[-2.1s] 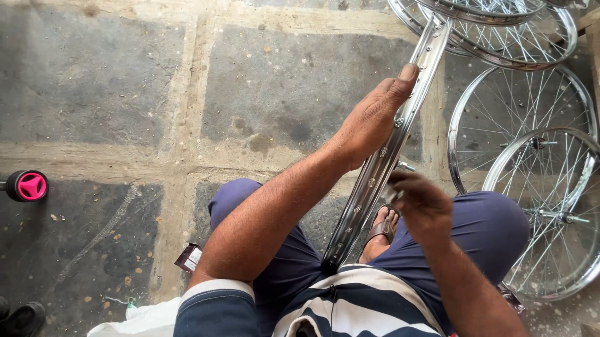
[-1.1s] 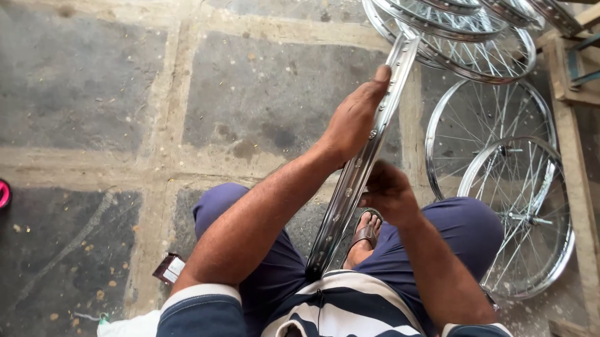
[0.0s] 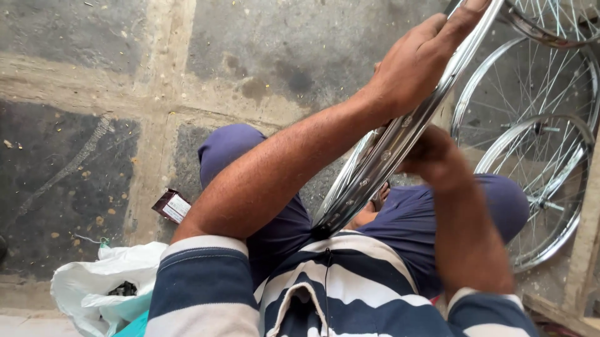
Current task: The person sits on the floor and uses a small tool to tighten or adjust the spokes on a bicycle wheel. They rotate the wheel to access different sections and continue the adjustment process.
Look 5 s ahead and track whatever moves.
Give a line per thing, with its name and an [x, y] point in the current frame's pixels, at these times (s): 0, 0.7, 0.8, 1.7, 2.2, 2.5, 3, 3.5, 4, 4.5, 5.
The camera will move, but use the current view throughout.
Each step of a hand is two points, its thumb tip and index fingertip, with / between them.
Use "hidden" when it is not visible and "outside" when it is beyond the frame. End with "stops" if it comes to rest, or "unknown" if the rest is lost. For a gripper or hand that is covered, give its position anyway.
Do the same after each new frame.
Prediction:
chrome spoked bicycle wheel: [405, 117] [410, 105] [409, 103] [410, 106] [404, 106] [401, 113] [419, 105] [433, 110] [429, 113] [436, 122] [428, 100]
left hand: [462, 21]/[457, 39] [457, 12]/[446, 18] [451, 10]/[444, 25] [456, 12]/[441, 26] [444, 16]/[437, 26] [454, 19]/outside [461, 18]/[447, 50] [478, 28]/[455, 52] [493, 75]/[446, 72] [493, 106]/[481, 47] [458, 41]/[448, 25]
right hand: [379, 161]/[372, 139] [390, 170]/[375, 139] [380, 156]/[387, 125] [374, 160]/[372, 144] [378, 162]/[376, 133] [377, 165]/[386, 147] [410, 149]/[416, 134] [398, 136]/[419, 132] [403, 162]/[393, 130] [434, 141]/[456, 111] [415, 94]/[414, 82]

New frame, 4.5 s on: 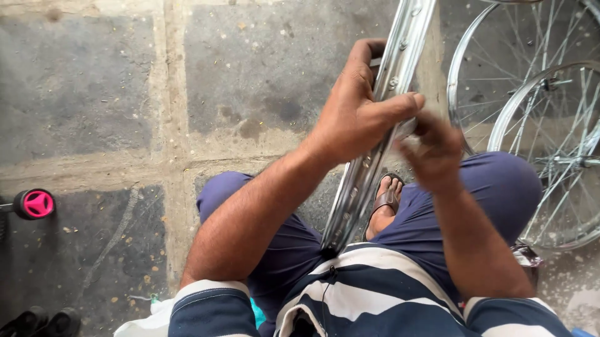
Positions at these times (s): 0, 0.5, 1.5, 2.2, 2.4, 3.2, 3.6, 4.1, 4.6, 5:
chrome spoked bicycle wheel: [377, 122] [383, 105] [389, 60] [343, 91] [347, 93] [342, 95] [341, 97] [363, 70] [521, 48] outside
small round metal spoke wrench: hidden hidden hidden hidden hidden hidden hidden [357, 104] [389, 84] [459, 60]
left hand: [415, 95]/[394, 45] [364, 50]/[365, 34] [312, 62]/[323, 58] [305, 79]/[311, 93] [304, 87]/[309, 101] [302, 88]/[305, 103] [307, 85]/[310, 103] [390, 94]/[361, 31] [480, 211]/[507, 159] [423, 159]/[398, 85]
right hand: [394, 137]/[402, 104] [393, 91]/[388, 80] [388, 60]/[382, 59] [360, 76]/[356, 84] [359, 80]/[355, 88] [357, 83]/[353, 85] [355, 82]/[352, 93] [355, 74]/[349, 89] [419, 50]/[391, 51] [511, 40]/[463, 32]

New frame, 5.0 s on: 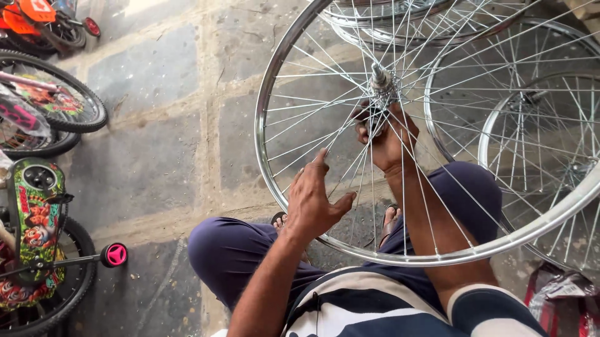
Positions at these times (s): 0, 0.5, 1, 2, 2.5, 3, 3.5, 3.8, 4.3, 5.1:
chrome spoked bicycle wheel: [412, 98] [506, 115] outside outside [580, 161] [578, 166] [576, 170] [507, 207] stops
small round metal spoke wrench: [373, 124] [492, 129] outside outside outside [597, 152] [575, 138] [478, 169] [325, 218] hidden
left hand: [355, 198]/[324, 148] [262, 163]/[248, 147] [278, 178]/[271, 166] [270, 188]/[264, 176] [271, 189]/[264, 178] [266, 205]/[258, 195] [269, 206]/[263, 197] [323, 196]/[334, 190] [326, 203]/[332, 200] [309, 184]/[299, 169]
right hand: [402, 105]/[369, 106] [540, 98]/[476, 86] outside outside outside unknown

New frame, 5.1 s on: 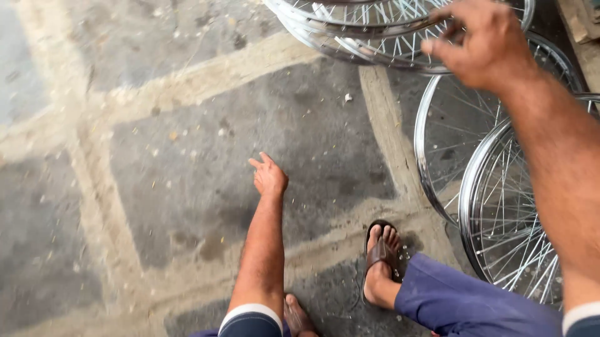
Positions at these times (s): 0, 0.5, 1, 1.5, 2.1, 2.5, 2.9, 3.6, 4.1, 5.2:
chrome spoked bicycle wheel: hidden outside outside outside outside [350, 167] [371, 258] [375, 301] [382, 317] [350, 206]
left hand: [281, 176]/[264, 158] [274, 186]/[259, 165] [279, 191]/[266, 174] [277, 180]/[264, 163] [275, 179]/[255, 161] [150, 274]/[153, 270] [309, 262]/[302, 248] [288, 217]/[295, 194] [291, 230]/[301, 182] [378, 306]/[362, 283]
right hand: [425, 48]/[437, 21] outside [381, 43]/[389, 44] [375, 171]/[380, 176] [393, 181]/[397, 189] [436, 81]/[452, 83] [368, 182]/[346, 163] [343, 279]/[325, 256] [351, 298]/[345, 281] [346, 150]/[343, 153]

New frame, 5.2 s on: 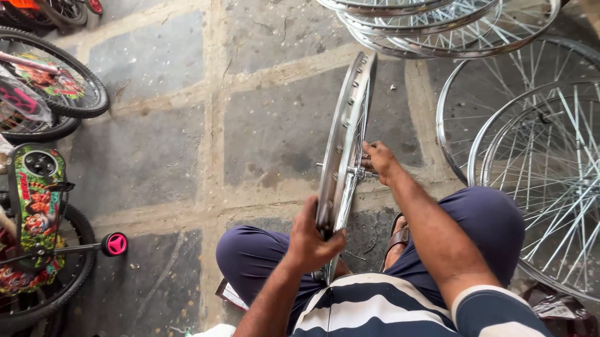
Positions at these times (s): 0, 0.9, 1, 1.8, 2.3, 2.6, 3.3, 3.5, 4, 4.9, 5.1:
chrome spoked bicycle wheel: [347, 168] [359, 167] [355, 167] [369, 157] [358, 155] [347, 159] [341, 170] [336, 172] [341, 172] [333, 167] [333, 168]
small round metal spoke wrench: hidden hidden hidden hidden hidden [374, 141] [317, 200] [318, 200] [310, 203] [293, 205] [297, 211]
left hand: [340, 232]/[329, 207] [343, 229]/[328, 182] [338, 232]/[324, 187] [345, 224]/[325, 178] [301, 173]/[307, 166] [290, 159]/[298, 167] [286, 166]/[295, 176] [286, 168]/[295, 171] [309, 177]/[300, 166] [296, 156]/[282, 118] [294, 157]/[282, 121]
right hand: [367, 142]/[367, 147] [381, 131]/[379, 135] [381, 130]/[377, 133] [393, 128]/[395, 133] [384, 132]/[386, 136] [368, 144]/[376, 145] [315, 211]/[316, 200] [316, 209]/[317, 199] [311, 215]/[311, 203] [293, 217]/[290, 204] [299, 222]/[294, 202]

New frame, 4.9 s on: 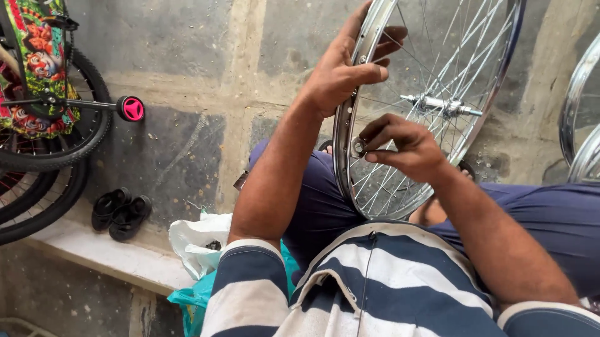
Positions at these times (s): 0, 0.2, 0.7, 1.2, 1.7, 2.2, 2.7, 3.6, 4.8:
chrome spoked bicycle wheel: [431, 103] [430, 104] [430, 104] [425, 105] [423, 105] [417, 111] [378, 100] [393, 92] [397, 95]
small round metal spoke wrench: [359, 147] [355, 148] [356, 147] [357, 146] [349, 148] [347, 160] [380, 134] hidden hidden
left hand: [379, 75]/outside [377, 76]/[370, 5] [377, 73]/[364, 6] [375, 68]/[364, 6] [374, 67]/[362, 6] [369, 38]/[368, 15] [396, 53]/outside [408, 71]/outside [411, 80]/[398, 13]
right hand: [355, 162]/[354, 144] [355, 162]/[355, 136] [348, 163]/[348, 148] [352, 157]/[357, 138] [349, 162]/[346, 140] [348, 167]/[344, 157] [376, 138]/[376, 126] [389, 147]/[391, 120] [386, 164]/[393, 136]

